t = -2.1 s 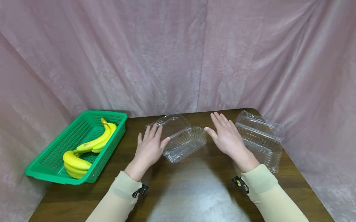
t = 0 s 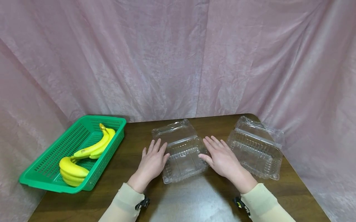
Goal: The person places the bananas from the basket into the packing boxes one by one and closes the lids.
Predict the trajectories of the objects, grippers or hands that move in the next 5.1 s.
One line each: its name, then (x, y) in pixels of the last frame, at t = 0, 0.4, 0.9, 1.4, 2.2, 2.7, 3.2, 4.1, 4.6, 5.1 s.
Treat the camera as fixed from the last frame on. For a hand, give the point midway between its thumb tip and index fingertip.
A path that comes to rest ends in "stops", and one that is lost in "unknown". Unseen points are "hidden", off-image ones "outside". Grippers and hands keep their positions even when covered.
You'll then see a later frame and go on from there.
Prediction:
right hand: (200, 147) (195, 152) (193, 155) unknown

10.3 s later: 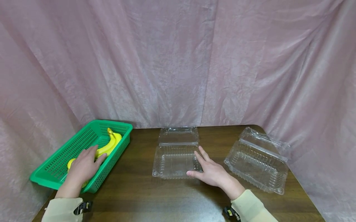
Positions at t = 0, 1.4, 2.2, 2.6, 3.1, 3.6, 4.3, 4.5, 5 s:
yellow banana bunch: (73, 168) (73, 168) (85, 167) (86, 164) (89, 160) (89, 157) (88, 156) (88, 156) (87, 154)
left hand: (102, 149) (93, 151) (96, 153) (94, 156) (96, 153) (95, 152) (88, 155) (87, 155) (83, 152)

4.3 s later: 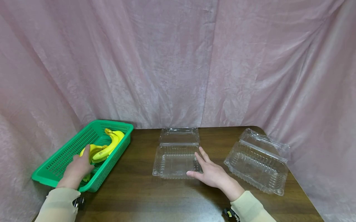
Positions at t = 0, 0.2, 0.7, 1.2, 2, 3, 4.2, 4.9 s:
yellow banana bunch: (90, 155) (90, 155) (89, 152) (85, 145) (99, 129) (129, 124) (165, 134) (177, 141)
left hand: (89, 154) (88, 154) (84, 152) (79, 146) (93, 133) (123, 129) (158, 138) (169, 143)

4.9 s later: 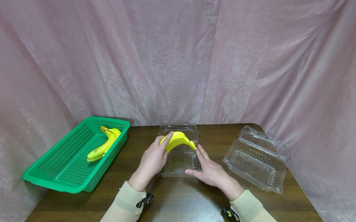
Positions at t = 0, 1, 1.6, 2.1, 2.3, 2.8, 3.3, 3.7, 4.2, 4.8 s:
yellow banana bunch: (176, 139) (180, 148) (181, 152) (180, 151) (180, 151) (180, 152) (176, 153) stops
left hand: (168, 142) (172, 148) (173, 151) (174, 151) (174, 152) (176, 152) (167, 143) (160, 139) (160, 135) (159, 134)
right hand: (189, 158) (190, 157) (190, 157) (190, 157) (190, 157) (190, 157) (191, 154) (193, 147) (192, 141) (192, 135)

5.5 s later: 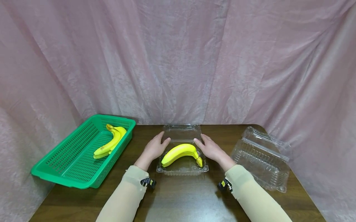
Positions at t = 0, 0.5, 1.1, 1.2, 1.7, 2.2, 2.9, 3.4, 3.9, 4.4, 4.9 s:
right hand: (196, 136) (196, 136) (196, 135) (196, 134) (197, 133) (199, 131) (201, 127) (202, 130) stops

